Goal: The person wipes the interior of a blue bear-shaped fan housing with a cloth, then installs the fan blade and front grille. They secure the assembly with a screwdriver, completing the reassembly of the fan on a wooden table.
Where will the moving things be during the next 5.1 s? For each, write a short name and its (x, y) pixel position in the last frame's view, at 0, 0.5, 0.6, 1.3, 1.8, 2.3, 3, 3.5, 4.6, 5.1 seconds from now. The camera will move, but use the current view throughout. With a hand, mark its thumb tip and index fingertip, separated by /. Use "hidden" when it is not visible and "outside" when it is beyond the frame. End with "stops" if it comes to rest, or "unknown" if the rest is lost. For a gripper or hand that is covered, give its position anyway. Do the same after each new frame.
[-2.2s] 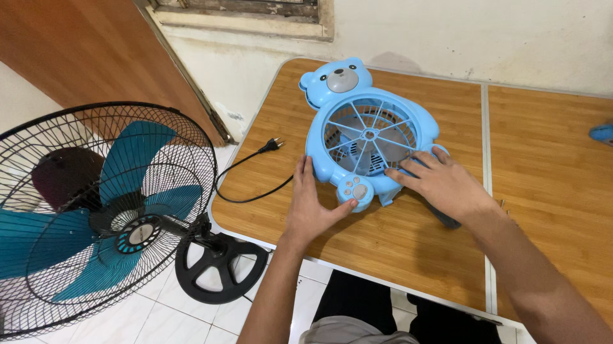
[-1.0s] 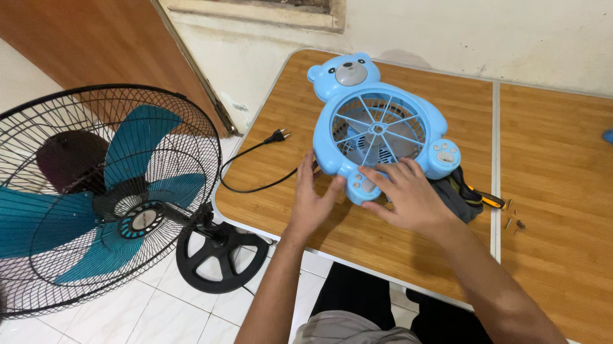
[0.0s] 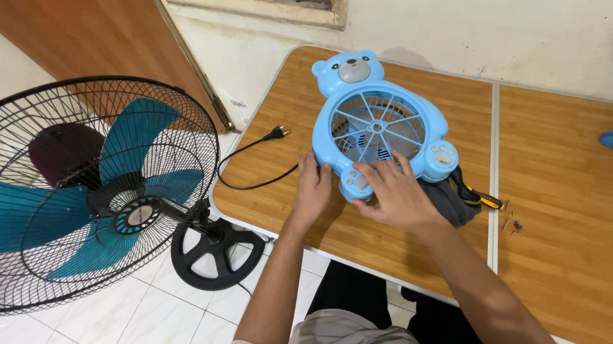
blue bear-shaped fan: (377, 127) (378, 127) (378, 128) (379, 125) (380, 125) (374, 120) (328, 124) (346, 108) (379, 129) (370, 129)
left hand: (327, 162)/(316, 142) (329, 156)/(318, 145) (330, 155)/(321, 144) (329, 154)/(321, 143) (333, 167)/(319, 150) (369, 196)/(333, 170) (366, 190)/(308, 160) (351, 169)/(326, 132) (374, 197)/(339, 170) (354, 190)/(324, 165)
right hand: (357, 203)/(355, 165) (349, 203)/(345, 166) (351, 203)/(347, 166) (352, 200)/(351, 164) (366, 200)/(361, 165) (365, 185)/(360, 149) (353, 151)/(374, 114) (387, 120)/(412, 100) (432, 161)/(434, 170) (409, 177)/(423, 176)

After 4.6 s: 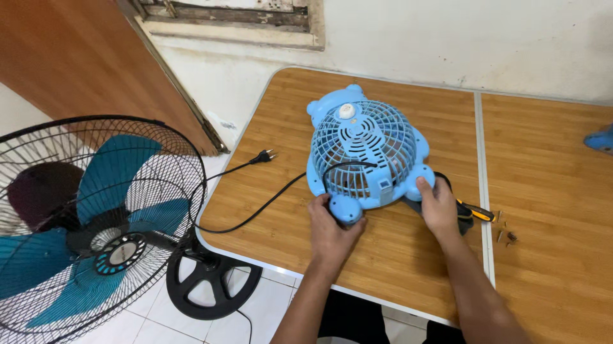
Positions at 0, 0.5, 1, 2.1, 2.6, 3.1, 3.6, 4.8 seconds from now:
small metal screw: hidden hidden hidden (509, 245) (509, 245) (509, 245) (508, 236) (410, 196)
left hand: (363, 219)/(326, 194) (343, 213)/(311, 189) (335, 208)/(300, 196) (487, 250)/(487, 216) (476, 235)/(484, 216) (478, 236)/(485, 214) (477, 237)/(482, 213) (402, 215)/(392, 193)
right hand: (419, 178)/(423, 185) (398, 196)/(412, 192) (382, 219)/(404, 192) (533, 228)/(535, 226) (511, 240)/(511, 228) (504, 254)/(504, 240) (507, 241)/(513, 234) (411, 203)/(410, 196)

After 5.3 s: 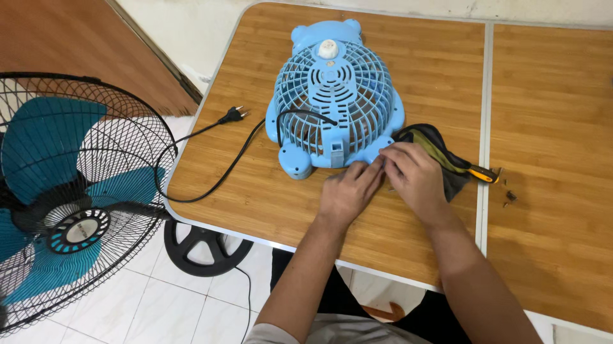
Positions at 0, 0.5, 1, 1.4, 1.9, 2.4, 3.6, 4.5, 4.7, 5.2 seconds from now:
black and orange screwdriver: (478, 172) (478, 172) (478, 172) (478, 172) (478, 172) (478, 172) (497, 163) (420, 129) (422, 134) (410, 142)
left hand: (381, 173)/(381, 158) (380, 176)/(380, 158) (379, 175)/(372, 159) (379, 175)/(373, 158) (381, 176)/(372, 159) (382, 176)/(374, 158) (380, 184)/(371, 168) (378, 175)/(373, 161) stops
right hand: (387, 160)/(384, 150) (401, 205)/(391, 198) (393, 159)/(391, 150) (389, 166)/(383, 156) (386, 170)/(379, 158) (383, 174)/(384, 159) (497, 170)/(512, 163) (410, 132)/(413, 127) (407, 143)/(413, 133) (396, 152)/(406, 140)

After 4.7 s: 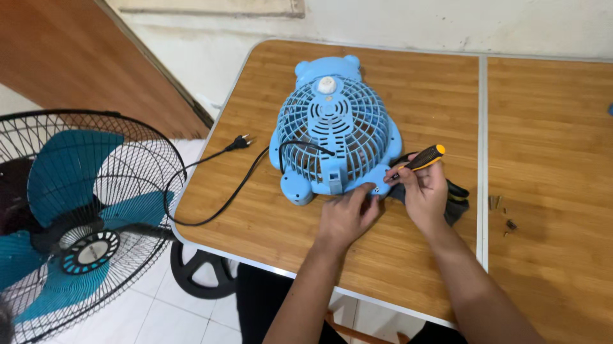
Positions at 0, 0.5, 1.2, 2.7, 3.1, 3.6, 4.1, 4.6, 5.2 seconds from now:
black and orange screwdriver: (418, 161) (406, 168) (404, 171) (384, 171) (392, 176) (393, 176) (390, 176) (393, 175) (386, 176)
right hand: (403, 169)/(410, 160) (394, 178)/(403, 167) (391, 177)/(400, 171) (385, 181)/(385, 149) (377, 182)/(390, 152) (382, 179)/(391, 154) (377, 181)/(387, 155) (376, 181)/(391, 153) (372, 183)/(388, 154)

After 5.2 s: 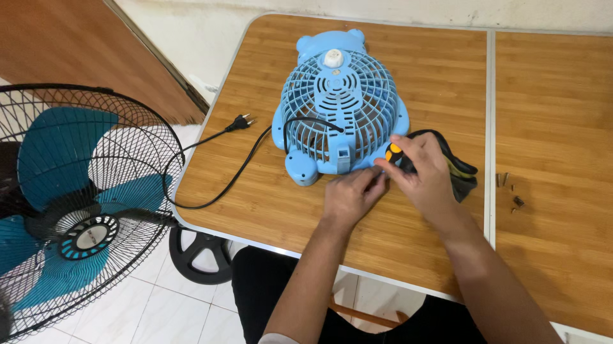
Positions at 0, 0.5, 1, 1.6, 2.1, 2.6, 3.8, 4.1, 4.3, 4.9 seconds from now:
right hand: (376, 164)/(394, 133) (382, 161)/(398, 131) (388, 158)/(397, 128) (386, 163)/(390, 132) (386, 166)/(392, 131) (376, 163)/(400, 130) (384, 167)/(390, 136) (386, 164)/(399, 129) (391, 165)/(392, 131) (376, 162)/(390, 131)

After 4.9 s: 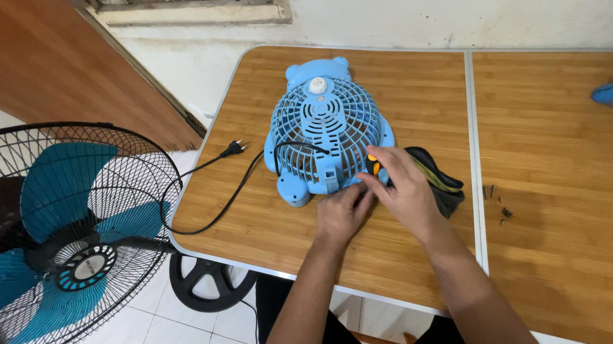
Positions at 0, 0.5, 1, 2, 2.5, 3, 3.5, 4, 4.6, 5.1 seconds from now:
black and orange screwdriver: (373, 166) (383, 164) (382, 168) (376, 176) (377, 170) (382, 168) (382, 171) (377, 171) (385, 168) (382, 166)
right hand: (362, 176)/(372, 147) (364, 174)/(384, 147) (369, 180)/(383, 155) (372, 187)/(367, 157) (370, 183)/(368, 149) (372, 179)/(377, 143) (366, 180)/(372, 149) (363, 181)/(369, 151) (368, 176)/(381, 143) (365, 178)/(379, 147)

